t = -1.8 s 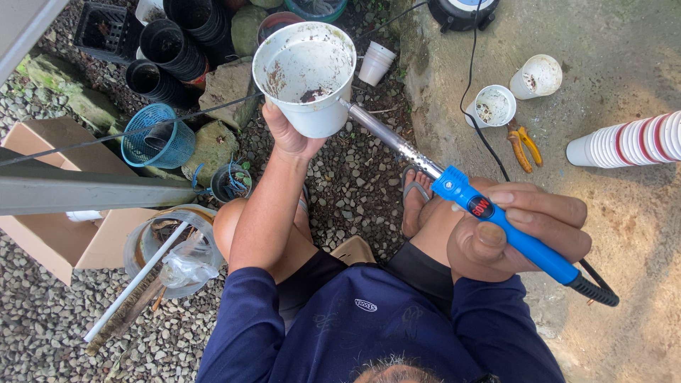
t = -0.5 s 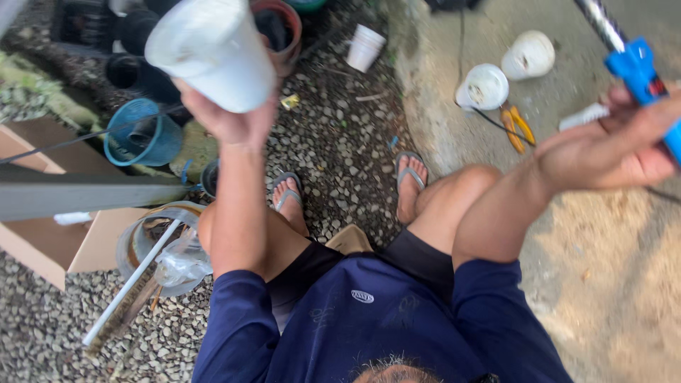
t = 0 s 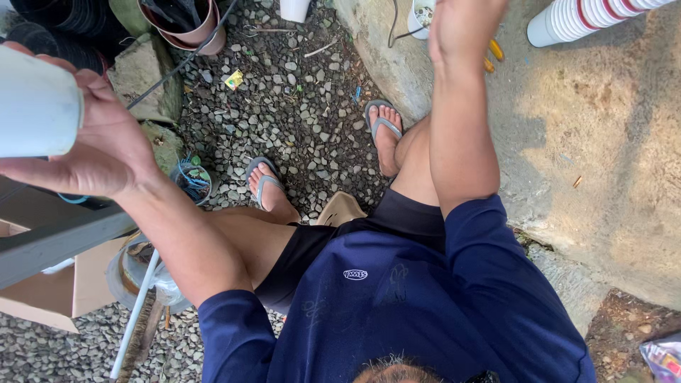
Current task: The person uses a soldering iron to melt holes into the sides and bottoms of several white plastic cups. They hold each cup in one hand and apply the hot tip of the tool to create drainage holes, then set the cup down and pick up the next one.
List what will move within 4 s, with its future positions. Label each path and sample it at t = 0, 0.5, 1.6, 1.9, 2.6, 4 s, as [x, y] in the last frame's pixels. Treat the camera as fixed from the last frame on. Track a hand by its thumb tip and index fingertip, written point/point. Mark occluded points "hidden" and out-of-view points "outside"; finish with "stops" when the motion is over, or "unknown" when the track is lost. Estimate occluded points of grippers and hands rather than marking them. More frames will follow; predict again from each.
blue soldering iron: hidden hidden [276, 37] [281, 35] [281, 42] outside
white plastic cup: [34, 104] [128, 69] outside outside hidden hidden
white plastic cup: [421, 17] [421, 17] [421, 17] [421, 17] [444, 3] [167, 41]
left hand: [3, 162]/[3, 72] [78, 130]/[73, 49] outside outside [446, 35]/outside [153, 63]/[141, 17]

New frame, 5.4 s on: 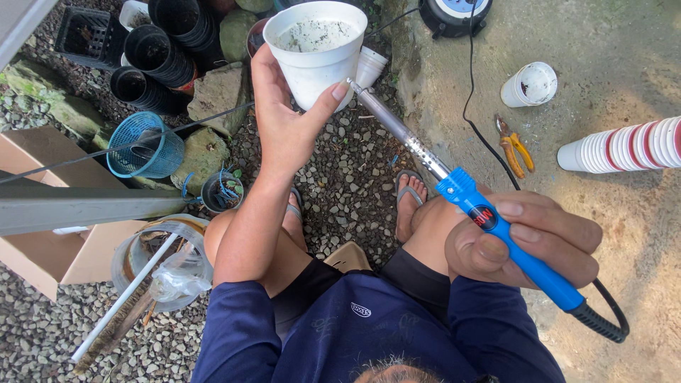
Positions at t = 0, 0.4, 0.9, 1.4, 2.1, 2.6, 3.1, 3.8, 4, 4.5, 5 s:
blue soldering iron: [464, 193] [452, 185] [450, 180] [449, 175] [445, 173] [443, 170] [440, 169] [511, 166] [603, 109] [620, 75] [607, 75]
white plastic cup: [316, 54] [313, 56] [315, 57] [314, 57] [312, 55] [312, 54] [312, 55] [302, 55] [295, 55] stops
left hand: [341, 89]/[285, 40] [340, 95]/[284, 44] [340, 97]/[282, 46] [340, 98]/[283, 46] [341, 95]/[281, 46] [343, 94]/[280, 46] [343, 94]/[280, 46] [328, 87]/[275, 39] [309, 78]/[273, 38] [309, 78]/[297, 40] [301, 78]/[300, 44]
right hand: [502, 252]/[533, 232] [489, 247]/[516, 226] [487, 235]/[517, 218] [483, 228]/[517, 215] [475, 228]/[509, 213] [465, 226]/[506, 212] [460, 224]/[502, 210] [556, 213]/[584, 203] [644, 150]/[644, 149] [651, 106]/[647, 104] [637, 106]/[638, 113]

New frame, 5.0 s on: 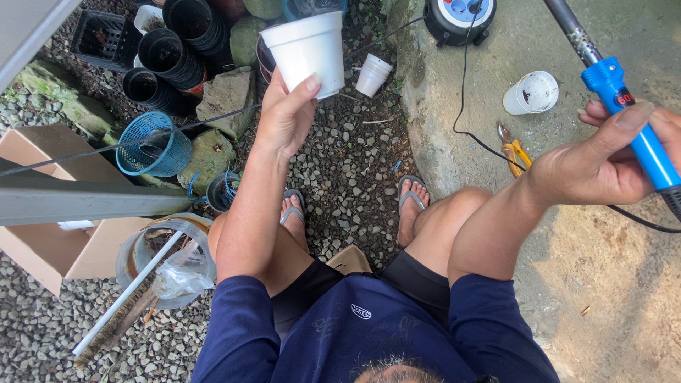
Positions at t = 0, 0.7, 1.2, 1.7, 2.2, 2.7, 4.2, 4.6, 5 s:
blue soldering iron: [609, 84] [598, 85] [535, 151] [429, 155] [416, 152] [423, 157] [447, 186] [445, 183] [442, 182]
white plastic cup: [306, 56] [305, 52] [340, 78] [348, 67] [347, 66] [347, 64] [324, 57] stops
left hand: [312, 78]/[310, 45] [316, 86]/[312, 45] [345, 135]/[317, 55] [359, 124]/[316, 57] [360, 121]/[316, 60] [360, 115]/[313, 55] [351, 102]/[295, 59] [352, 101]/[293, 59] [350, 98]/[290, 59]
right hand: [637, 114]/[637, 121] [629, 118]/[633, 123] [574, 201]/[589, 193] [452, 199]/[486, 187] [435, 193]/[469, 184] [447, 202]/[484, 190] [475, 249]/[499, 228] [470, 242]/[494, 225] [465, 238]/[495, 226]

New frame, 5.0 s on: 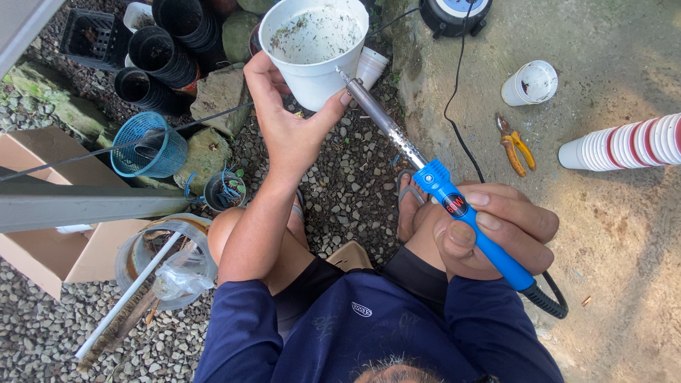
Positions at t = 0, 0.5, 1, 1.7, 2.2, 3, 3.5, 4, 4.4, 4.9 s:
blue soldering iron: [437, 182] [437, 180] [438, 178] [449, 183] [623, 102] [597, 99] [522, 103] [447, 106] [487, 129] [515, 172]
white plastic cup: [314, 51] [313, 51] [315, 52] [318, 51] [295, 46] [321, 78] [347, 114] [353, 115] [343, 86] [322, 70]
left hand: [344, 96]/[281, 57] [345, 94]/[281, 56] [344, 95]/[281, 55] [345, 94]/[282, 51] [307, 75]/[285, 41] [324, 135]/[307, 58] [323, 159]/[338, 83] [327, 160]/[344, 88] [326, 133]/[329, 65] [303, 102]/[320, 57]
right hand: [461, 240]/[492, 226] [460, 238]/[491, 225] [459, 235]/[492, 221] [484, 233]/[518, 218] [655, 147]/[654, 138] [637, 143]/[628, 140] [582, 127]/[572, 123] [507, 113]/[503, 109] [537, 148]/[544, 141] [573, 215]/[581, 202]

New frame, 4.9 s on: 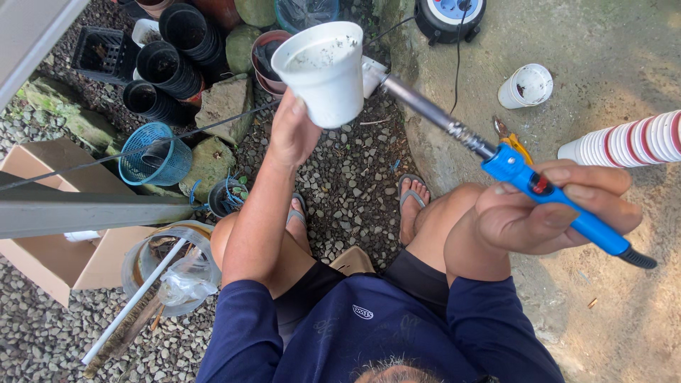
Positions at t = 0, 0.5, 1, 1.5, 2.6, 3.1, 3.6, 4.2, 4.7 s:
blue soldering iron: [511, 168] [565, 145] [558, 126] [489, 107] [450, 191] [446, 187] [445, 185] stops
white plastic cup: [321, 73] [316, 74] [326, 83] [361, 102] [319, 67] stops
left hand: [303, 106]/[320, 62] [350, 128]/[325, 71] [358, 138]/[316, 69] [370, 162]/[344, 70] [354, 106]/[301, 63] stops
right hand: [569, 209]/[578, 195] [610, 187]/[617, 185] [608, 164]/[611, 161] [551, 117]/[550, 113] [486, 255]/[513, 232] [480, 237]/[510, 223] [477, 238]/[503, 228] [471, 238]/[503, 225] [465, 238]/[499, 224]

